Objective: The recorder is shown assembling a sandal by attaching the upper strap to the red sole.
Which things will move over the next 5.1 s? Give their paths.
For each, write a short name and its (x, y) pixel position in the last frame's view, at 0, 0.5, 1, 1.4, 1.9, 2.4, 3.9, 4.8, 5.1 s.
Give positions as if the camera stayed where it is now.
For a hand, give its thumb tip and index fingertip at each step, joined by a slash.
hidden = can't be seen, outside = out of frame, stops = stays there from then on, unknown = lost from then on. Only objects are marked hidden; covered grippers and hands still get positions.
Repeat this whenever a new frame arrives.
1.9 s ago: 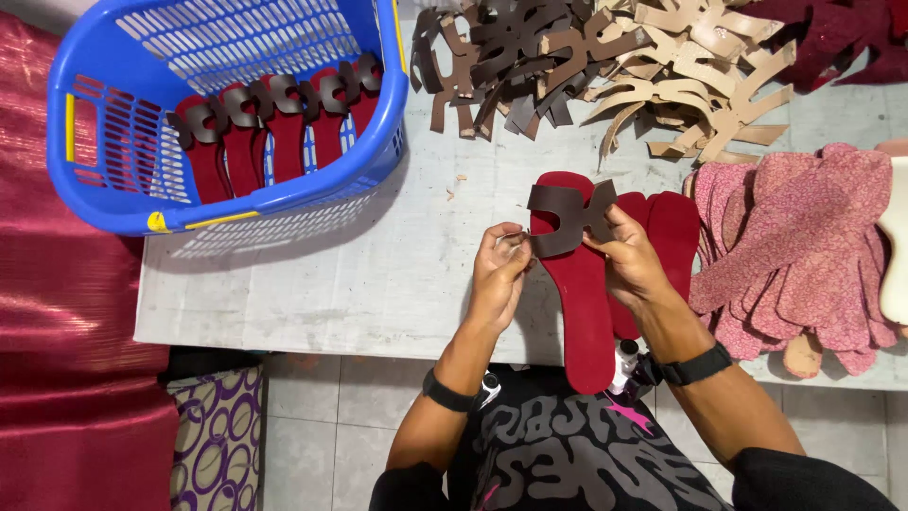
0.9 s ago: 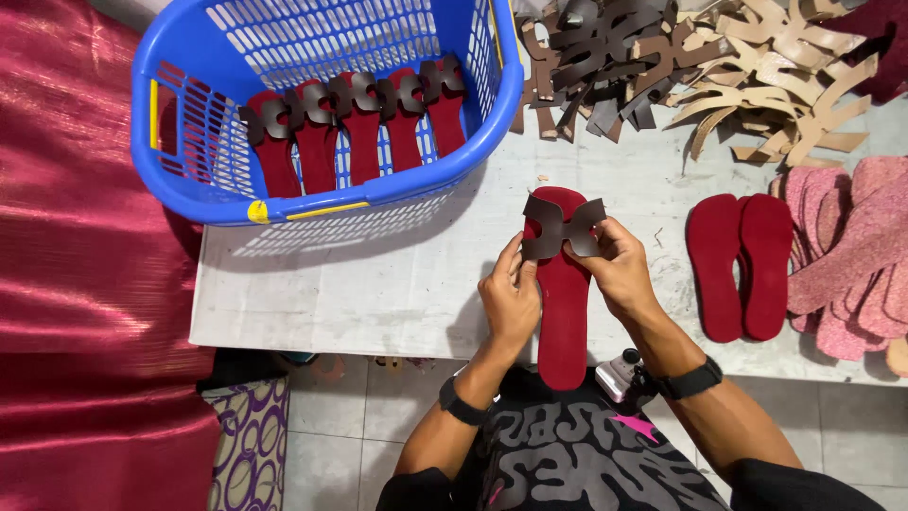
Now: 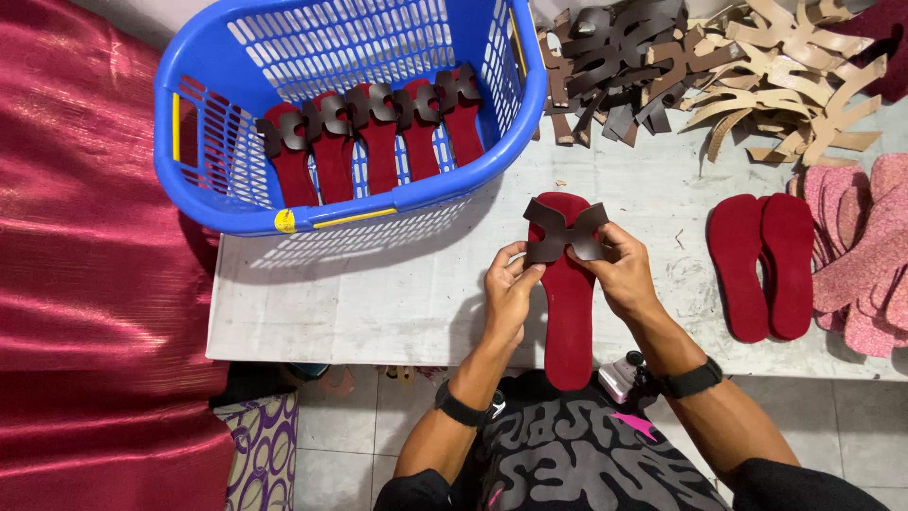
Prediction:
red sandal sole: (566, 291) (560, 289) (579, 286) (597, 291) (654, 309) (703, 307) (738, 286) (729, 273) (736, 269)
dark brown H-shaped strap: (566, 234) (561, 236) (586, 230) (603, 237) (646, 255) (697, 251) (730, 227) (730, 221) (740, 216)
left hand: (541, 265)/(533, 244) (541, 262)/(542, 254) (564, 258)/(559, 248) (571, 263)/(569, 255) (605, 237)/(609, 235) (664, 263)/(641, 237) (717, 253)/(708, 246) (704, 231)/(695, 220) (720, 226)/(714, 232)
right hand: (572, 253)/(576, 236) (569, 255)/(572, 233) (589, 250)/(596, 228) (608, 255)/(614, 231) (657, 269)/(653, 246) (709, 266)/(708, 245) (737, 245)/(739, 225) (740, 234)/(744, 215) (745, 230)/(750, 217)

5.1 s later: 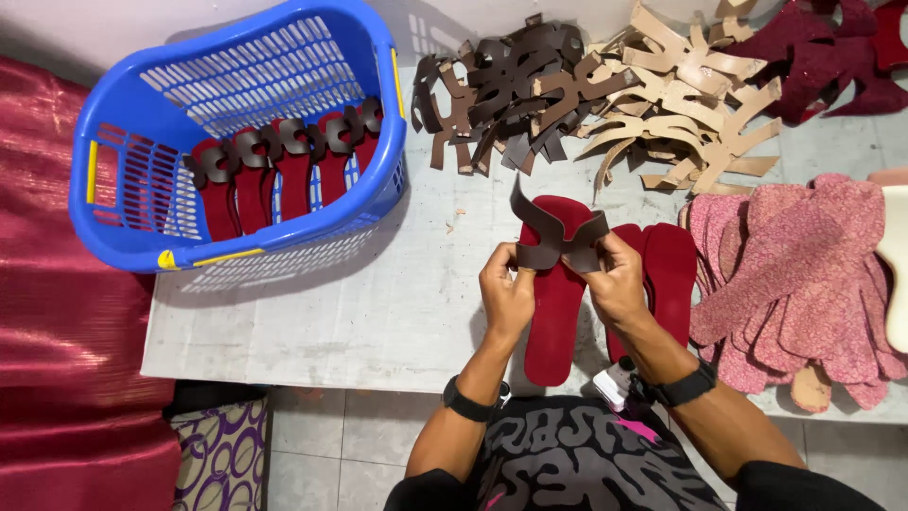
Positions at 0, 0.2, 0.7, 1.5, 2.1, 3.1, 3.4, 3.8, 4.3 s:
red sandal sole: (555, 292) (554, 295) (549, 290) (476, 286) (425, 308) (419, 311) (410, 313) (419, 314) (421, 314)
dark brown H-shaped strap: (559, 241) (560, 241) (549, 236) (479, 237) (426, 264) (416, 267) (406, 269) (415, 269) (416, 270)
left hand: (537, 251)/(536, 256) (533, 252)/(530, 263) (529, 251)/(522, 242) (443, 267)/(443, 246) (388, 265)/(395, 280) (386, 272)/(391, 263) (366, 269)/(339, 226) (381, 268)/(387, 246) (380, 266)/(393, 251)
right hand: (566, 255)/(570, 242) (565, 259)/(569, 247) (557, 255)/(561, 236) (498, 253)/(499, 242) (439, 276)/(436, 256) (427, 281)/(426, 264) (428, 283)/(426, 264) (432, 281)/(429, 264) (436, 281)/(434, 264)

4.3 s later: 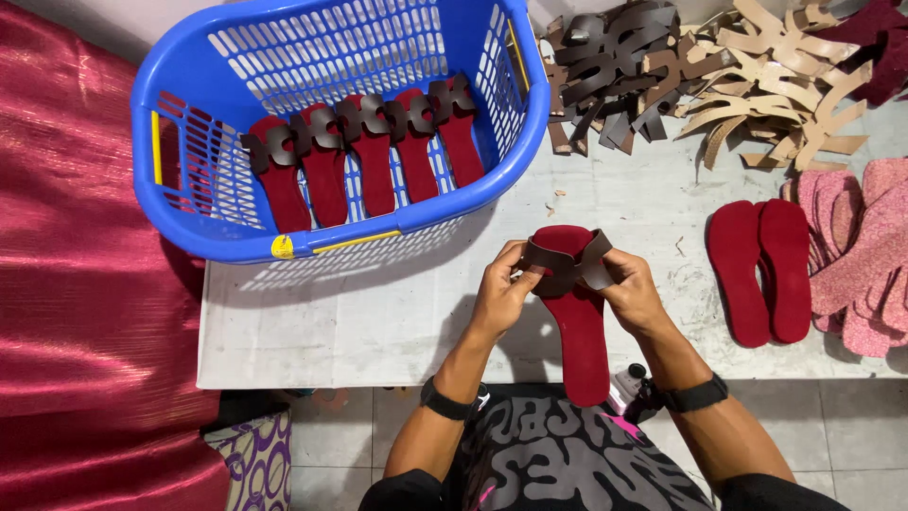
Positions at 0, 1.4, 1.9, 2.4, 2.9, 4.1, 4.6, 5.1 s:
red sandal sole: (579, 315) (580, 323) (572, 322) (568, 316) (573, 316) (589, 320) (611, 317) (626, 307)
dark brown H-shaped strap: (569, 267) (565, 275) (550, 266) (540, 267) (544, 268) (567, 277) (582, 270) (597, 263)
left hand: (543, 264)/(547, 247) (547, 275)/(547, 259) (528, 272)/(533, 259) (519, 271)/(522, 256) (521, 272)/(524, 256) (546, 277)/(547, 263) (561, 273)/(559, 256) (576, 268)/(569, 251)
right hand: (581, 279)/(577, 260) (579, 285)/(573, 266) (565, 279)/(559, 260) (559, 274)/(549, 263) (559, 274)/(548, 260) (585, 281)/(575, 266) (599, 277)/(589, 254) (614, 271)/(602, 251)

